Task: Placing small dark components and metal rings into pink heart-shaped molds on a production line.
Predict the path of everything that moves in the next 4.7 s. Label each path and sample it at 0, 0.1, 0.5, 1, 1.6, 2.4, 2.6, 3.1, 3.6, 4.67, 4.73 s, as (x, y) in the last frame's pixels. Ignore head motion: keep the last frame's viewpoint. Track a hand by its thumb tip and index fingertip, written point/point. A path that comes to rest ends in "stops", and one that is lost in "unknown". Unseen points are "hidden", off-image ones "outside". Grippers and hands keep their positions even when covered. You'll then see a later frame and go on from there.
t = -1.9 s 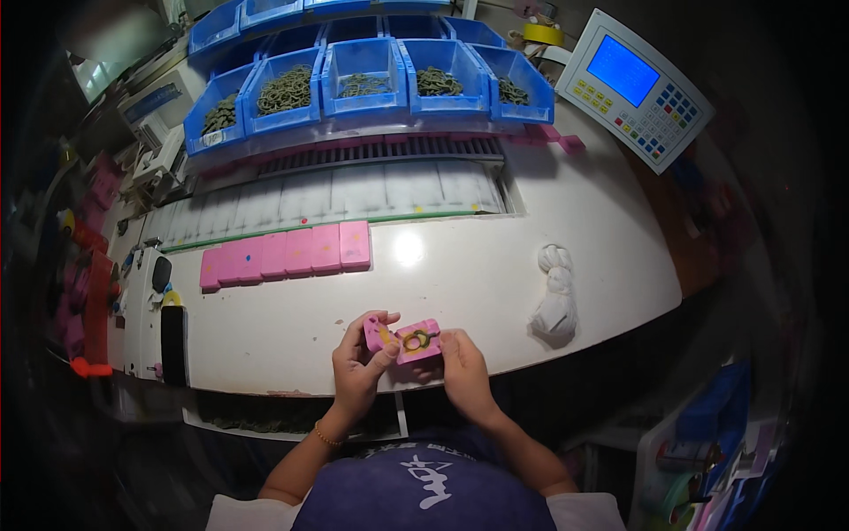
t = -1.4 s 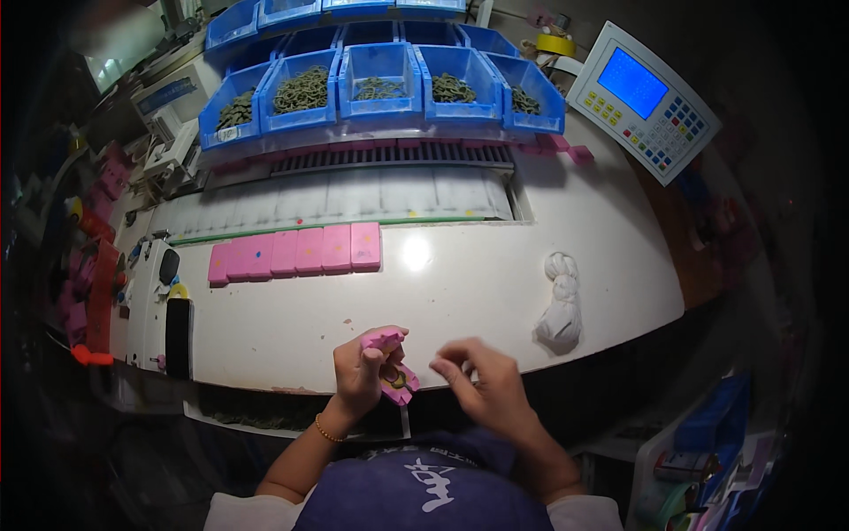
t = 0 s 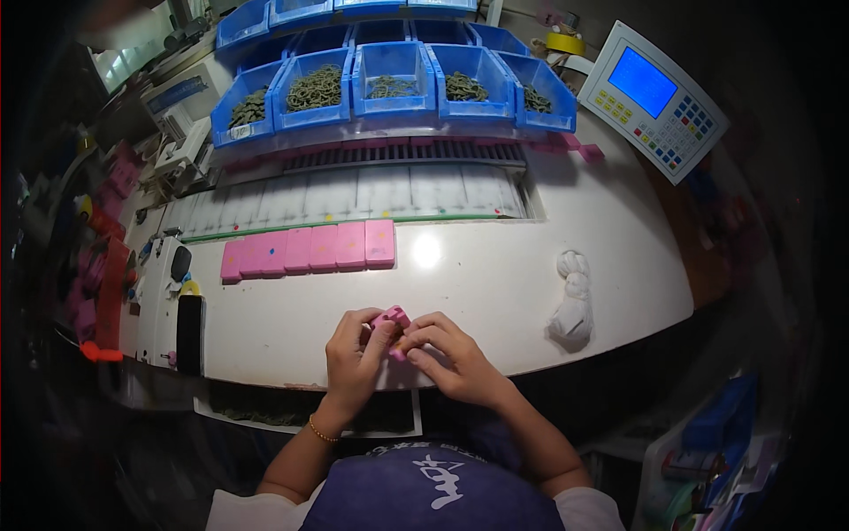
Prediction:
pink rubber mold: (394, 329) (397, 331) (408, 332) (423, 333) (423, 328) (414, 340) (392, 348) (386, 338) (406, 334) (398, 323) (406, 326)
dark green wax ring: hidden hidden (412, 335) hidden hidden (456, 289) stops
knotted white cloth pouch: (572, 304) (572, 304) (572, 304) (572, 304) (572, 304) (572, 304) (572, 304) (572, 304) (473, 320) (505, 326) (523, 319)
left hand: (385, 328)/(375, 316) (383, 324)/(380, 323) (395, 327)/(395, 344) (413, 333)/(414, 345) (420, 334)/(421, 344) (391, 332)/(384, 350) (356, 314)/(380, 318) (344, 287)/(400, 293) (380, 275)/(427, 295) stops
right hand: (414, 356)/(409, 346) (415, 361)/(412, 350) (430, 347)/(426, 335) (426, 335)/(438, 336) (431, 341)/(433, 329) (430, 344)/(433, 320) (420, 366)/(424, 345) (457, 357)/(481, 334) (475, 343)/(447, 322) (477, 378)/(461, 350) (487, 363)/(475, 332)

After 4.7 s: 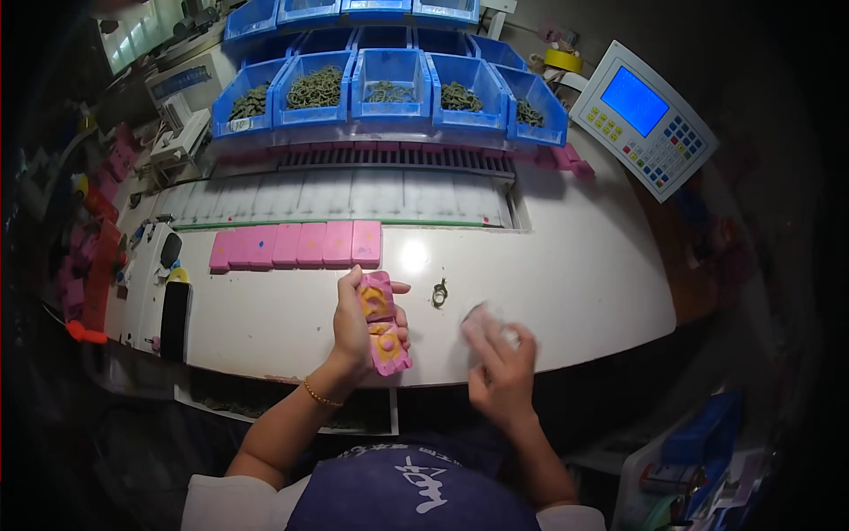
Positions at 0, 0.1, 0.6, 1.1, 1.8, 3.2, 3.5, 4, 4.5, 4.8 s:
pink rubber mold: (382, 323) (390, 326) (416, 332) (436, 328) (458, 345) (323, 164) (315, 168) (269, 184) (273, 177) (244, 181)
dark green wax ring: (439, 293) (439, 293) (439, 293) (439, 293) (439, 293) (442, 305) (450, 278) (452, 287) (446, 298) (453, 283)
knotted white cloth pouch: (486, 329) (503, 324) (540, 316) stops
left hand: (359, 269)/(408, 291) (362, 271)/(409, 293) (376, 282)/(430, 309) (397, 300)/(440, 320) (437, 365)/(435, 335) (334, 177)/(326, 168) (326, 177)/(317, 172) (261, 191)/(252, 181) (277, 184)/(268, 180) (249, 186)/(242, 184)
right hand: (457, 381)/(442, 352) (467, 367)/(457, 336) (423, 365)/(420, 354) (432, 347)/(440, 328) (435, 370)/(449, 346) (453, 312)/(454, 303) (450, 294)/(451, 284) (454, 300)/(448, 299) (443, 310)/(439, 305) (453, 293)/(443, 290)

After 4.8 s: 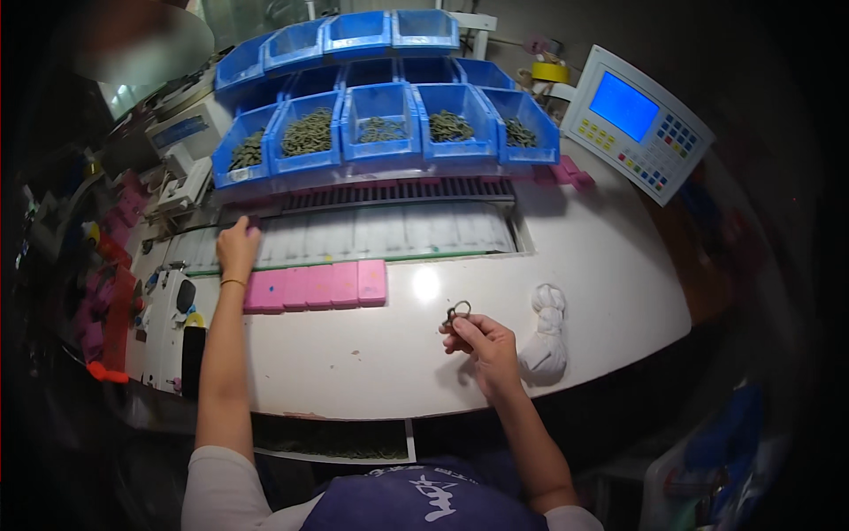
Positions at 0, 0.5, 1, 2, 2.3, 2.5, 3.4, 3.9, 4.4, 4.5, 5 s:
pink rubber mold: (249, 228) (183, 252) (183, 252) (183, 252) (183, 252) (183, 252) hidden hidden hidden hidden hidden
dark green wax ring: (458, 313) (454, 326) (444, 353) (451, 351) (452, 349) (451, 351) (440, 362) (419, 367) (413, 391) stops
left hand: (255, 231)/(249, 229) (398, 337)/(399, 317) (425, 369)/(433, 361) (431, 374)/(441, 365) (425, 370)/(439, 365) (426, 370)/(437, 368) (415, 405)/(419, 409) (364, 431)/(359, 423) (412, 393)/(414, 385) (413, 396)/(415, 388) (415, 400)/(416, 391)
right hand: (458, 324)/(449, 321) (453, 340)/(447, 328) (443, 363)/(435, 347) (451, 359)/(442, 352) (454, 357)/(439, 354) (452, 357)/(439, 355) (440, 366)/(440, 356) (425, 371)/(426, 359) (432, 394)/(437, 380) (432, 398)/(440, 381) (429, 403)/(434, 383)

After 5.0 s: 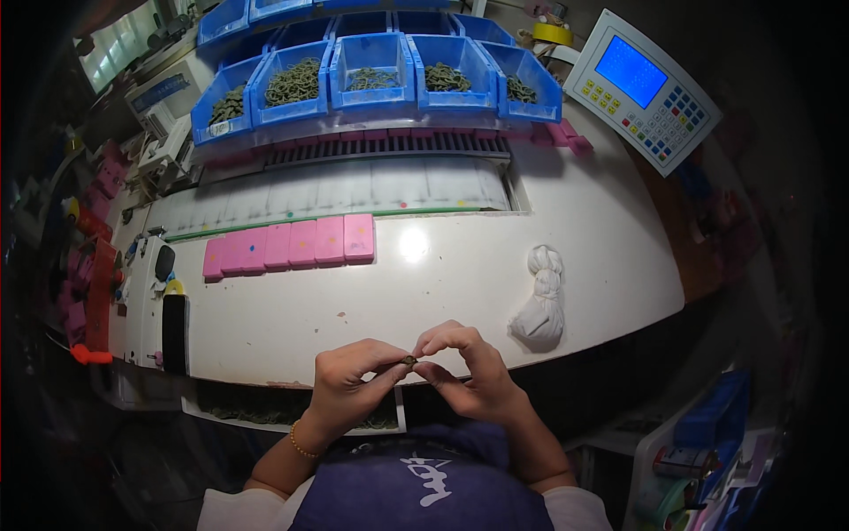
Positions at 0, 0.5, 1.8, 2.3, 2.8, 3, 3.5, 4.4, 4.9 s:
left hand: (406, 366)/(406, 356) (404, 368)/(406, 360) (406, 366)/(408, 357) (403, 363)/(406, 356) (405, 366)/(408, 357) (404, 366)/(406, 357) (406, 365)/(408, 357) (405, 356)/(406, 333) (395, 355)/(398, 340)

